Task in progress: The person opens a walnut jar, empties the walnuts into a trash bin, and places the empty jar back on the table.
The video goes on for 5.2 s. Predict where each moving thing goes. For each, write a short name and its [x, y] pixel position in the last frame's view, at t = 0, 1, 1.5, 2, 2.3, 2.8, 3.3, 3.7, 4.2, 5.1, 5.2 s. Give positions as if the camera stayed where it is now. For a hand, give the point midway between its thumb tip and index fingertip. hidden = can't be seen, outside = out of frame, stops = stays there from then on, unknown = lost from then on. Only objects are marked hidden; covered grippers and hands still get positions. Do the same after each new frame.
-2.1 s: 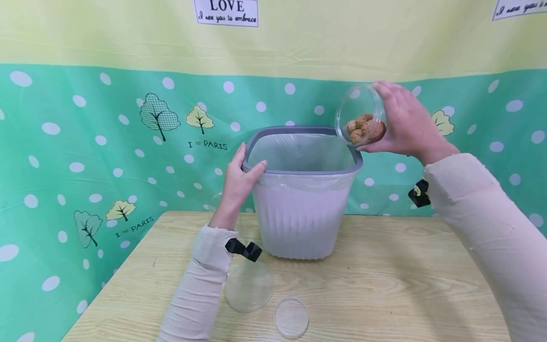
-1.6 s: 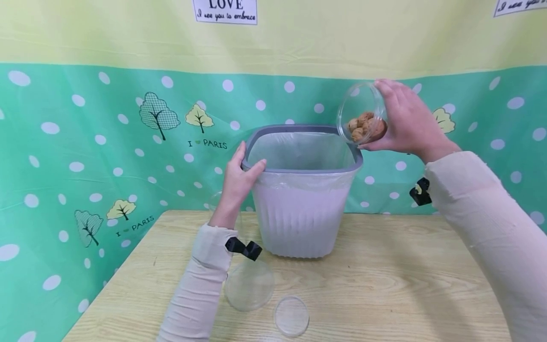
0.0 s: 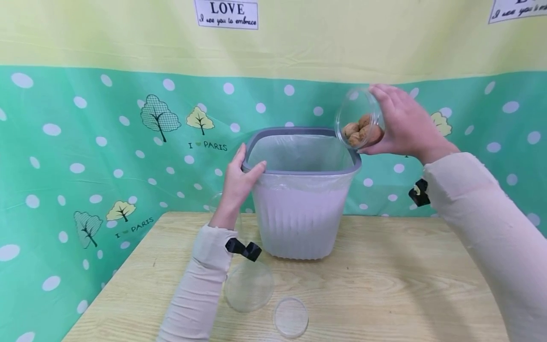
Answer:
right hand: [366, 118] [363, 119] [364, 119] [365, 119] [366, 118] [363, 120] [363, 121] [362, 121] [355, 121] stops

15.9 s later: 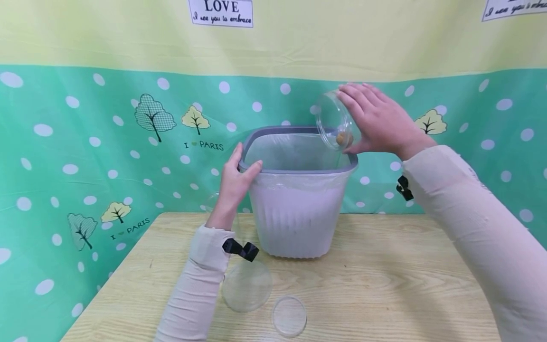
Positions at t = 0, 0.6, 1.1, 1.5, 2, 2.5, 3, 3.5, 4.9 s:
clear plastic jar: [340, 121] [342, 121] [343, 122] [344, 123] [342, 122] [340, 122] [335, 117] [340, 124] [402, 120]

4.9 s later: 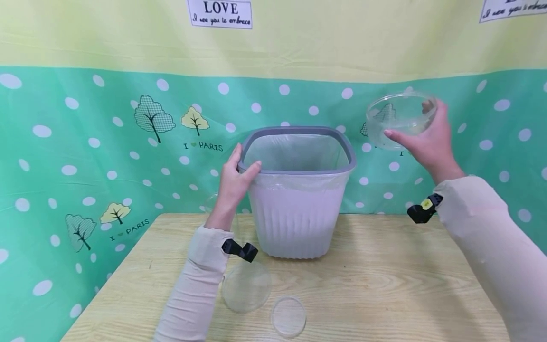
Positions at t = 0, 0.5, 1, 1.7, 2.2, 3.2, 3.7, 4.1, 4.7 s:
clear plastic jar: [401, 121] [406, 141] [405, 173] [393, 220] [383, 243] [376, 254] [372, 255] [369, 255] [366, 253]
right hand: [408, 111] [413, 130] [414, 166] [402, 215] [394, 240] [385, 253] [381, 253] [379, 254] [374, 257]

